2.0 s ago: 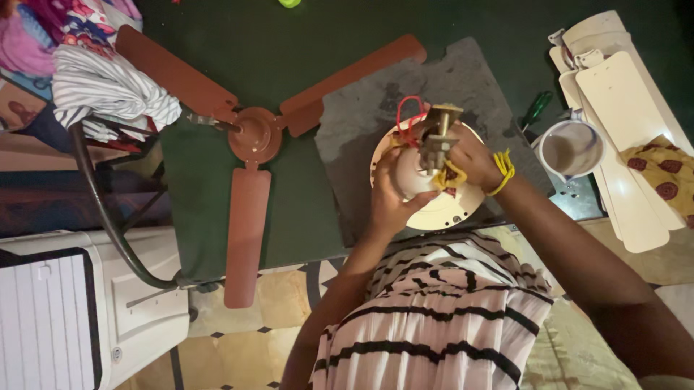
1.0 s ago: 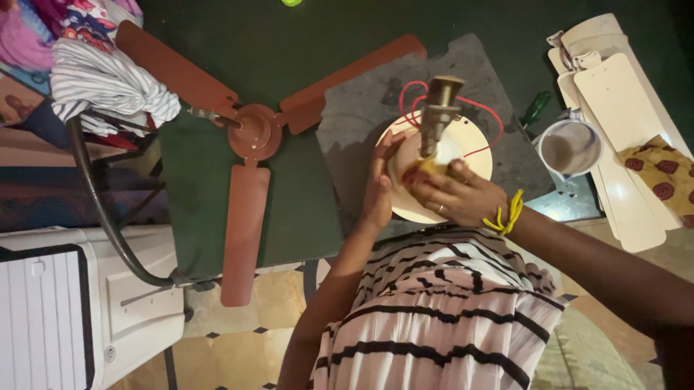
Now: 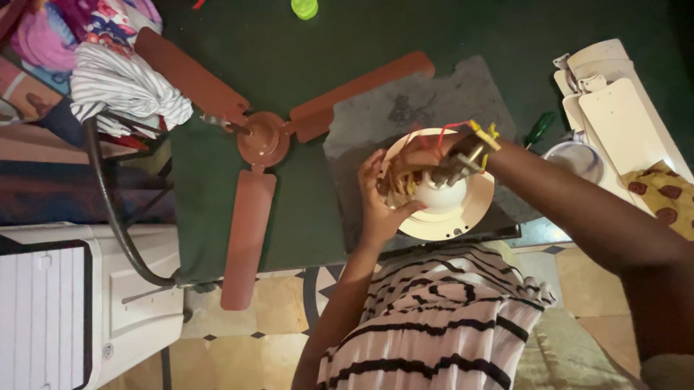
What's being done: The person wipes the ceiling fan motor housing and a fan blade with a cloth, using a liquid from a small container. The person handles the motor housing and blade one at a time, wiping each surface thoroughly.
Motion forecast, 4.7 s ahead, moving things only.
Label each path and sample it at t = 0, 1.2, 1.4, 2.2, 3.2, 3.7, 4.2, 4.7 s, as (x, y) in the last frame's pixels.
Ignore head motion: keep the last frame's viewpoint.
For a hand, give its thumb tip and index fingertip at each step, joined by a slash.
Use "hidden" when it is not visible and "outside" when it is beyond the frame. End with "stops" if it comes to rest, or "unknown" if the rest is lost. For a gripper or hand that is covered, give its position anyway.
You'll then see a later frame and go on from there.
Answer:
cream ceiling fan motor housing with downrod and red wires: (437, 186) (435, 184) (438, 185) (434, 179) (434, 187) (436, 186) (448, 189) (448, 197)
small yellow cloth with maroon spots: (402, 180) (406, 209) (453, 215) (471, 192) (479, 177) (476, 145) (481, 145) (401, 153)
left hand: (426, 204)/(379, 160) (421, 234)/(413, 178) (433, 232)/(403, 164) (443, 200)/(406, 160) (388, 183)/(379, 164) (373, 171)/(366, 161) (398, 172)/(398, 153) (399, 181)/(395, 162)
right hand: (413, 152)/(399, 154) (421, 243)/(402, 218) (453, 248)/(442, 221) (451, 230)/(459, 200) (481, 191)/(478, 164) (466, 192)/(476, 165) (490, 162)/(481, 147) (429, 164)/(412, 161)

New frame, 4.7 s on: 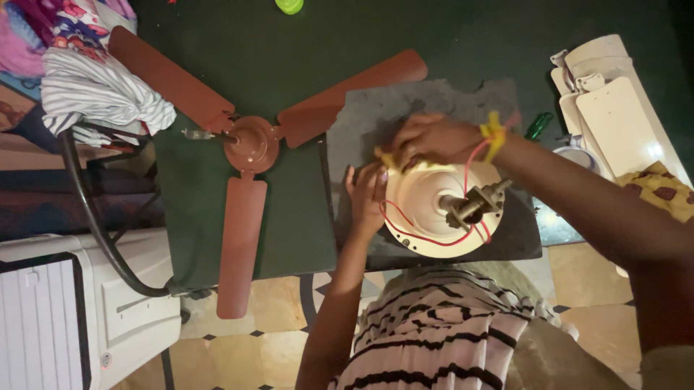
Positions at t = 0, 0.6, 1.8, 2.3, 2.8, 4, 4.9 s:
cream ceiling fan motor housing with downrod and red wires: (440, 203) (428, 188) (435, 185) stops
small yellow cloth with maroon spots: (390, 159) (468, 149) (482, 207) (391, 188) (431, 223) (419, 149) (461, 179)
left hand: (390, 188)/(385, 169) (371, 154)/(367, 139) (374, 163)/(387, 146) (360, 165)/(385, 146) (382, 169)/(385, 147) (378, 163)/(377, 134) (400, 176)/(383, 148)
right hand: (419, 170)/(402, 167) (479, 180)/(482, 164) (462, 246)/(458, 228) (399, 223)/(381, 196) (428, 247)/(414, 229) (409, 137)/(410, 158) (470, 196)/(481, 163)

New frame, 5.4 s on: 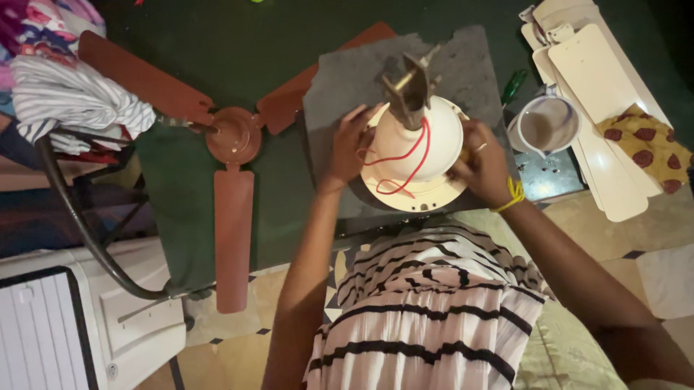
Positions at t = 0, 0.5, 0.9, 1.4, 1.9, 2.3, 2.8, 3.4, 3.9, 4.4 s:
cream ceiling fan motor housing with downrod and red wires: (414, 154) (416, 150) (414, 152) (415, 155) (427, 156) (422, 154) (423, 155) (427, 165) (424, 167) (422, 162)
small yellow cloth with maroon spots: (466, 158) (418, 125) (384, 100) (488, 198) (504, 174) (499, 174) (463, 135) (465, 165) (467, 188) hidden
left hand: (372, 131)/(375, 110) (360, 148)/(342, 132) (353, 149)/(339, 130) (384, 162)/(372, 119) (445, 173)/(406, 109) (441, 202)/(396, 138) (434, 174)/(410, 135) (434, 181)/(409, 143) (433, 190)/(407, 154) (365, 160)/(362, 143)
right hand: (446, 159)/(454, 135) (441, 94)/(436, 94) (416, 106)/(401, 96) (505, 184)/(499, 183) (528, 162)/(521, 158) (524, 159)/(519, 159) (470, 160)/(467, 137) (420, 121)/(409, 108) (465, 202)/(468, 187) (470, 194)/(471, 176)

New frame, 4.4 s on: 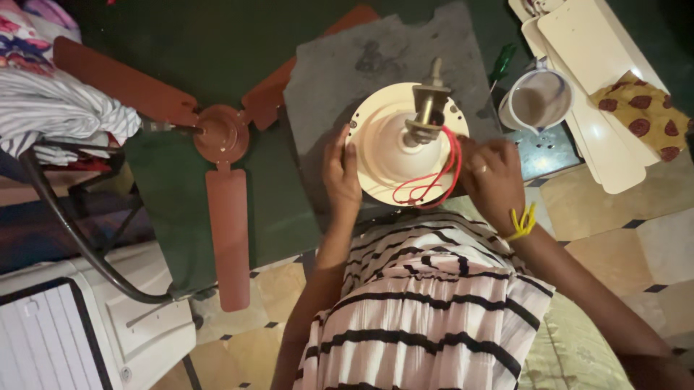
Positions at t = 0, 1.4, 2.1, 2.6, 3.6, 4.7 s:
cream ceiling fan motor housing with downrod and red wires: (408, 144) (393, 127) (441, 121) (439, 144) (434, 150) (439, 147)
small yellow cloth with maroon spots: hidden (437, 147) (381, 109) (498, 187) (393, 114) (514, 151)
left hand: (349, 146)/(345, 129) (341, 156)/(334, 141) (357, 161)/(365, 148) (401, 180)/(376, 147) (398, 158)/(353, 140) (372, 178)/(378, 152)
right hand: (460, 173)/(459, 155) (441, 169)/(439, 155) (359, 136)/(360, 112) (495, 196)/(490, 193) (394, 126)/(385, 128) (512, 168)/(513, 127)

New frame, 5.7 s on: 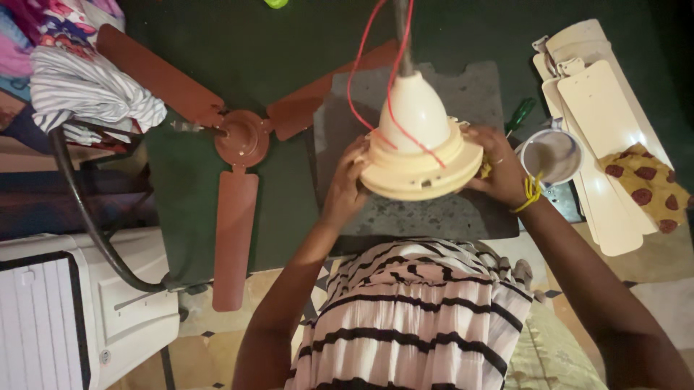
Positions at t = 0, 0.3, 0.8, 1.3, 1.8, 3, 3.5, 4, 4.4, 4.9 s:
cream ceiling fan motor housing with downrod and red wires: (420, 152) (417, 130) (421, 159) (420, 157) (419, 164) (424, 161) (419, 167) (420, 159) (432, 153) (421, 166)
small yellow cloth with maroon spots: (484, 168) (488, 146) (487, 168) (515, 141) (451, 118) (473, 188) (464, 110) (452, 140) (480, 159) (396, 157)
left hand: (376, 179)/(367, 161) (375, 167)/(358, 137) (390, 198)/(359, 161) (400, 170)/(374, 138) (422, 170)/(406, 132) (407, 170)/(387, 140) (398, 168)/(383, 137) (412, 162)/(399, 130) (408, 156)/(394, 128) (424, 187)/(389, 119)
right hand: (461, 175)/(466, 138) (466, 144)/(471, 113) (463, 179)/(472, 141) (516, 152)/(532, 116) (445, 168)/(463, 139) (476, 158)/(470, 159) (397, 127)/(405, 113) (454, 127)/(465, 117) (489, 146)/(485, 133) (397, 174)/(397, 142)

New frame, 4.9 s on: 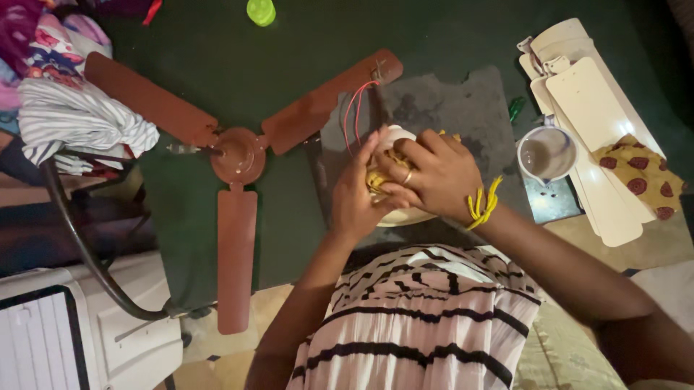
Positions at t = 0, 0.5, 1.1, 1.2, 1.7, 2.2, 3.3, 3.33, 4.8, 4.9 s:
small yellow cloth with maroon spots: (382, 175) (426, 170) (466, 188) (465, 181) (384, 184) (447, 188) (415, 189) (412, 191) (460, 199) (453, 187)
left hand: (411, 204)/(372, 137) (406, 202)/(370, 138) (396, 192)/(363, 137) (386, 193)/(358, 140) (400, 209)/(386, 145) (415, 205)/(406, 143) (366, 187)/(393, 123) (367, 187)/(393, 122) (357, 184)/(378, 119) (359, 186)/(376, 121)
right hand: (383, 191)/(381, 161) (429, 160)/(437, 148) (477, 177)/(471, 165) (476, 170)/(469, 158) (384, 204)/(384, 171) (441, 191)/(453, 161) (390, 226)/(374, 208) (392, 226)/(372, 211) (443, 200)/(428, 177) (438, 206)/(446, 173)

